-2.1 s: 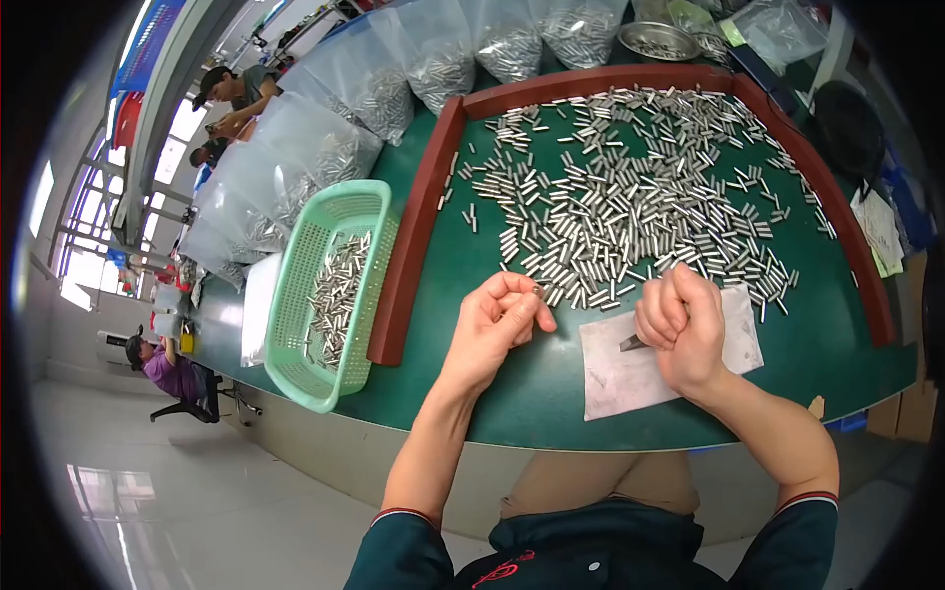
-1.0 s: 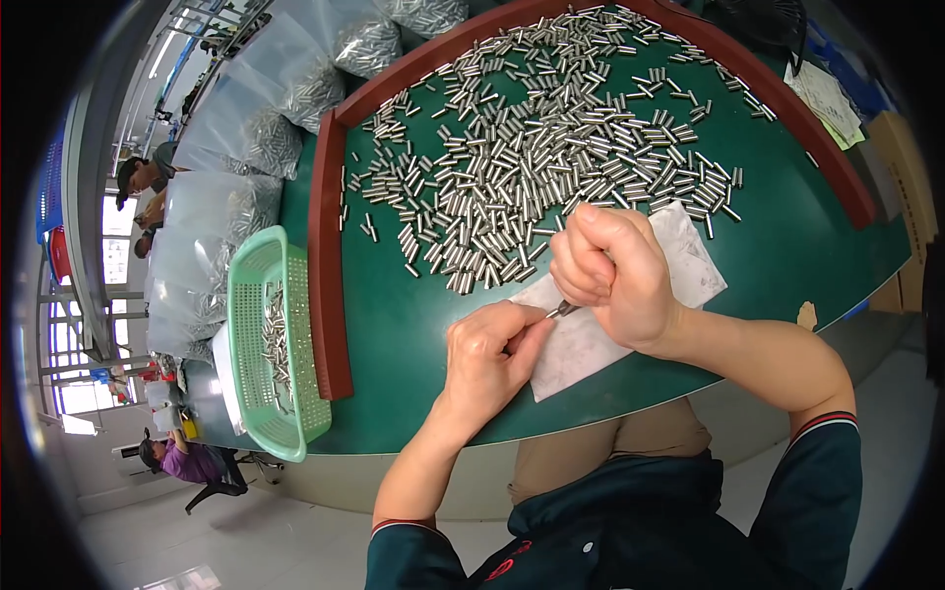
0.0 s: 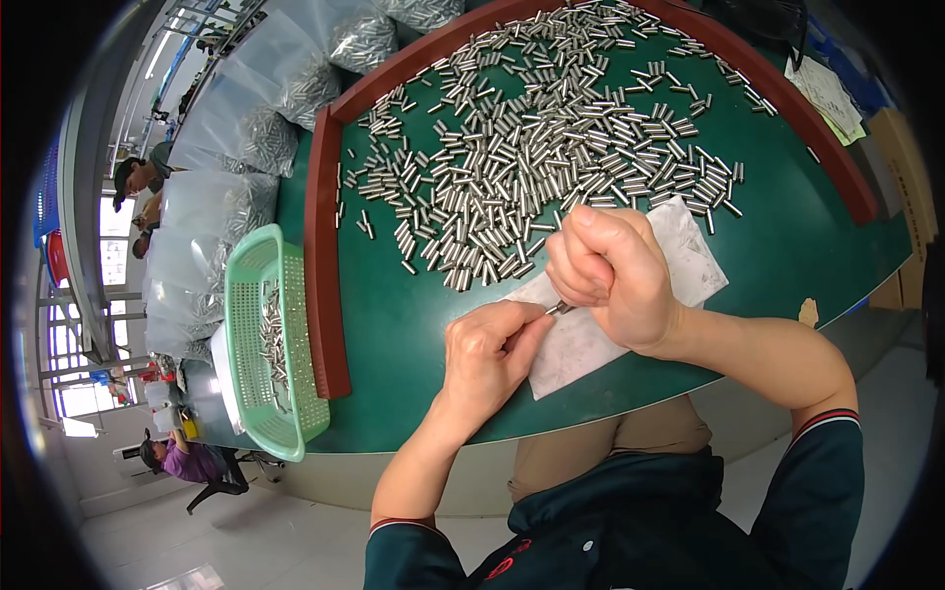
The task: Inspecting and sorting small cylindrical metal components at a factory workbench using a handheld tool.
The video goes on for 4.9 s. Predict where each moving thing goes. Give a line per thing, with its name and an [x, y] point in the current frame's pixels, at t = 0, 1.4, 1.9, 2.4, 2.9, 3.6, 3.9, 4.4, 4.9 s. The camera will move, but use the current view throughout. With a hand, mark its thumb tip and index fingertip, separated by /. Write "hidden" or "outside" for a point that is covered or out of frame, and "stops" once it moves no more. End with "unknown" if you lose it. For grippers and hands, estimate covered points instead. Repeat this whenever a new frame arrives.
small steel pin: [552, 310] [427, 296] hidden hidden hidden hidden hidden hidden hidden
small steel pin: hidden hidden [414, 272] [550, 308] [549, 309] [547, 307] [509, 298] [455, 288] hidden
left hand: [540, 321]/[534, 317] [380, 264]/[416, 287] [404, 284]/[400, 275] [535, 320]/[530, 317] [533, 320]/[529, 317] [534, 320]/[530, 321] [501, 305]/[500, 296] [424, 270]/[460, 278] [426, 271]/[419, 272]

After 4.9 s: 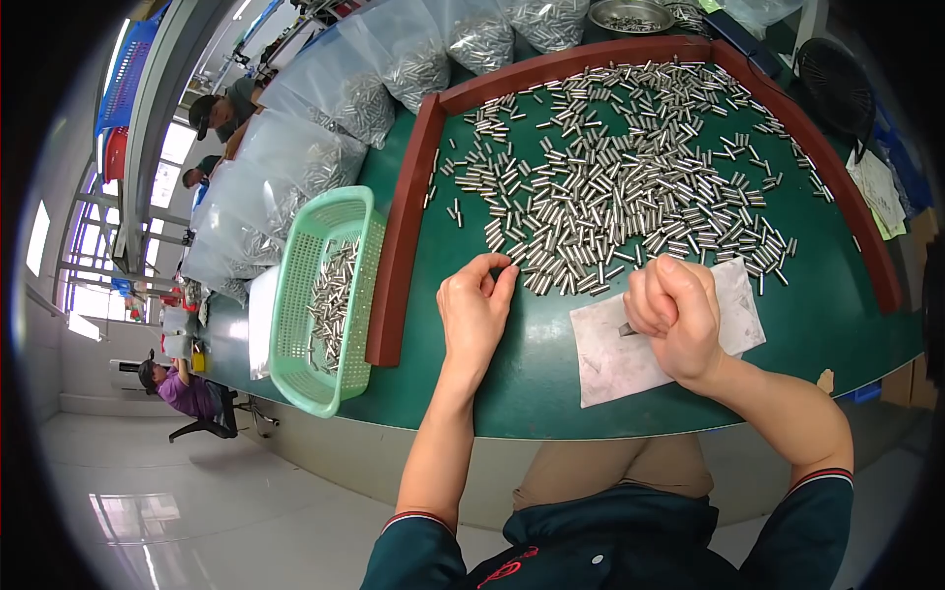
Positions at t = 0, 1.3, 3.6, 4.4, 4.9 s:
small steel pin: [514, 263] [608, 336] hidden hidden hidden
small steel pin: hidden hidden [532, 269] [608, 340] [607, 341]
left hand: [506, 271]/[498, 269] [592, 344]/[588, 344] [521, 273]/[516, 268] [591, 349]/[586, 344] [589, 350]/[581, 347]

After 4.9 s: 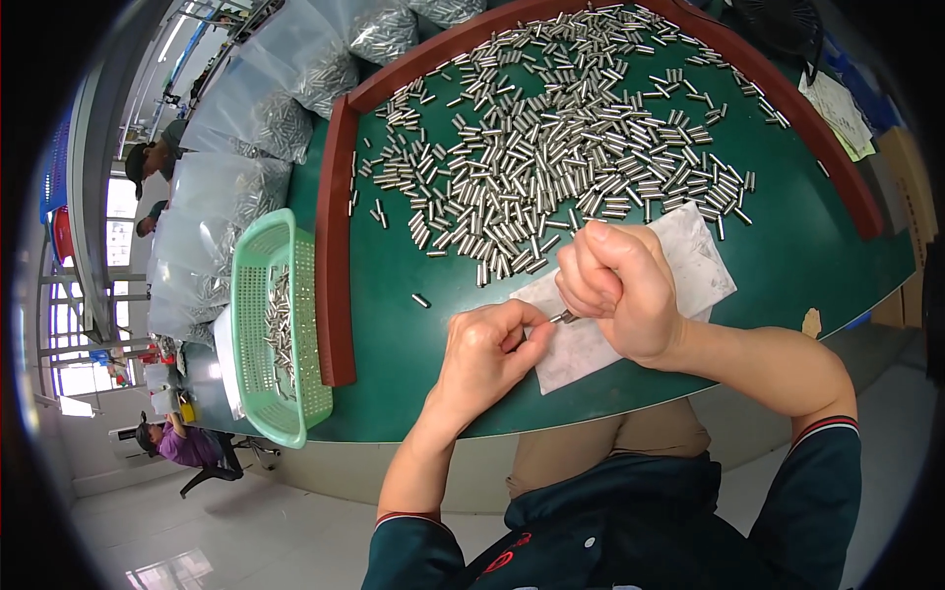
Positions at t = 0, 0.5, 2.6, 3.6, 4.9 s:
small steel pin: [421, 301] [421, 301] [527, 307] [550, 318] [480, 280]
left hand: [539, 331]/[529, 330] [539, 333]/[530, 331] [506, 315]/[505, 308] [531, 330]/[531, 329] [467, 284]/[488, 266]

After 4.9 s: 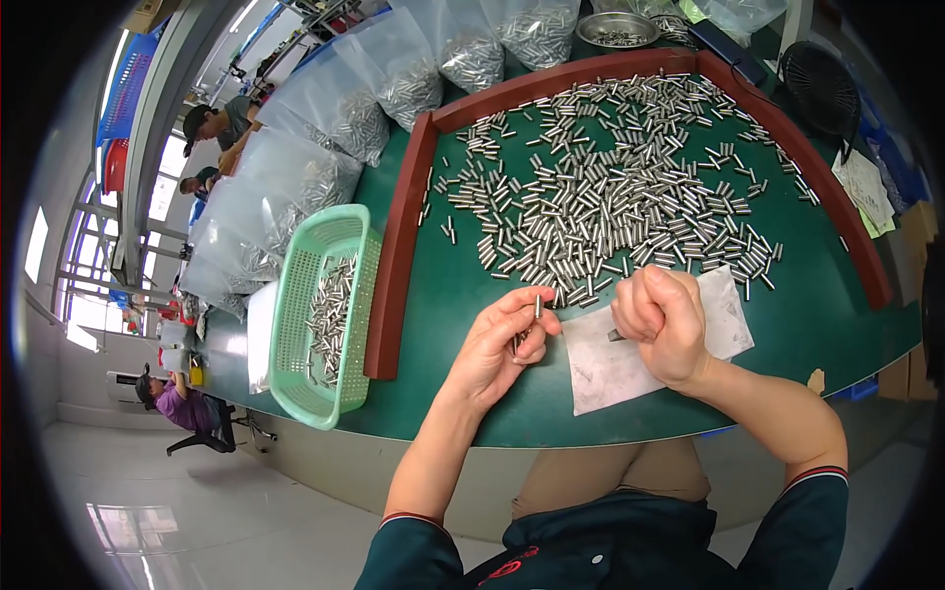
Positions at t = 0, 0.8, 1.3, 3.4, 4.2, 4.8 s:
left hand: [526, 308]/[546, 296] [475, 279]/[478, 283] [497, 298]/[501, 296] [509, 304]/[507, 302] [492, 284]/[511, 294] [508, 317]/[505, 305]

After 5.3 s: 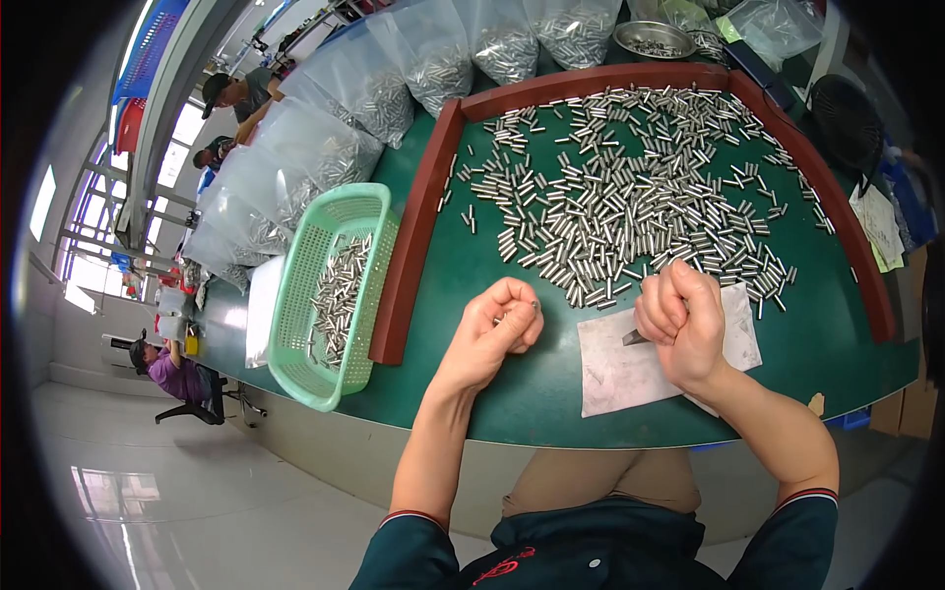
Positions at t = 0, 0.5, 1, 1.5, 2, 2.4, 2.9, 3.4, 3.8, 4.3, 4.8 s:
small metal blade tool: [633, 338] [633, 338] [632, 337] [632, 340] [629, 340] [636, 336] [645, 331] [643, 338] [643, 331] [652, 338] [647, 325]
small steel pin: [536, 305] [533, 308] [604, 343] [606, 344] [605, 344] hidden hidden hidden hidden hidden hidden
left hand: [530, 304]/[534, 308] [523, 296]/[531, 308] [593, 348]/[583, 338] [594, 352]/[585, 344] [593, 349]/[585, 344] [596, 346]/[586, 344] [441, 311]/[440, 311] [305, 304]/[294, 295] [556, 347]/[557, 342] [602, 357]/[605, 352] [389, 465]/[390, 465]

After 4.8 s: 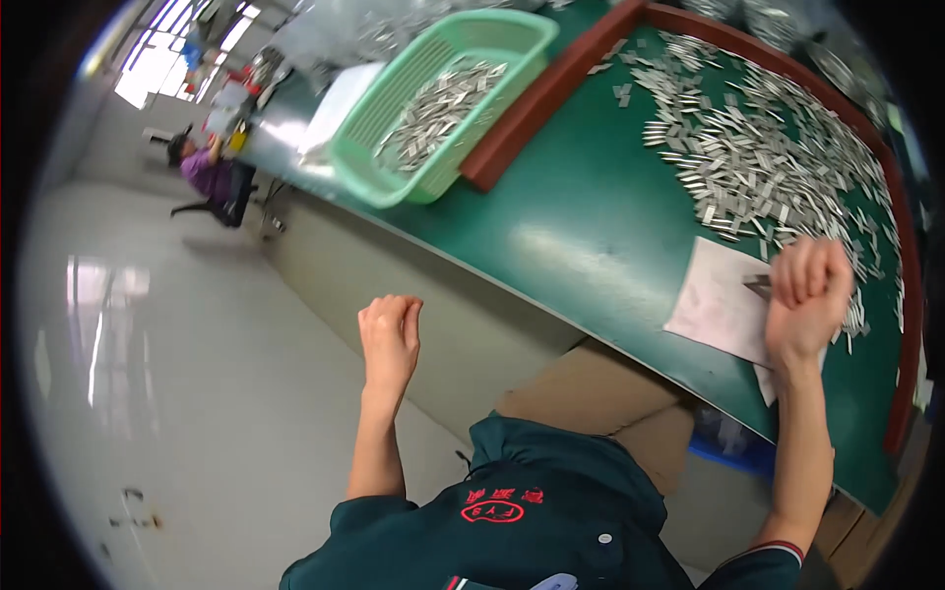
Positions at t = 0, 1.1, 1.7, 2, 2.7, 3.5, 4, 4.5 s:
small steel pin: hidden hidden hidden hidden [703, 221] [707, 278] stops
left hand: [411, 306]/[412, 306] [556, 241]/[571, 229] [695, 226]/[683, 215] [680, 222]/[683, 217] [693, 225]/[698, 213] [696, 281]/[695, 272] stops
right hand: [834, 240]/[817, 290] [834, 246]/[812, 296] [825, 241]/[805, 296] [824, 241]/[805, 293] [820, 239]/[803, 290] [825, 241]/[804, 297] [810, 247]/[789, 303] unknown

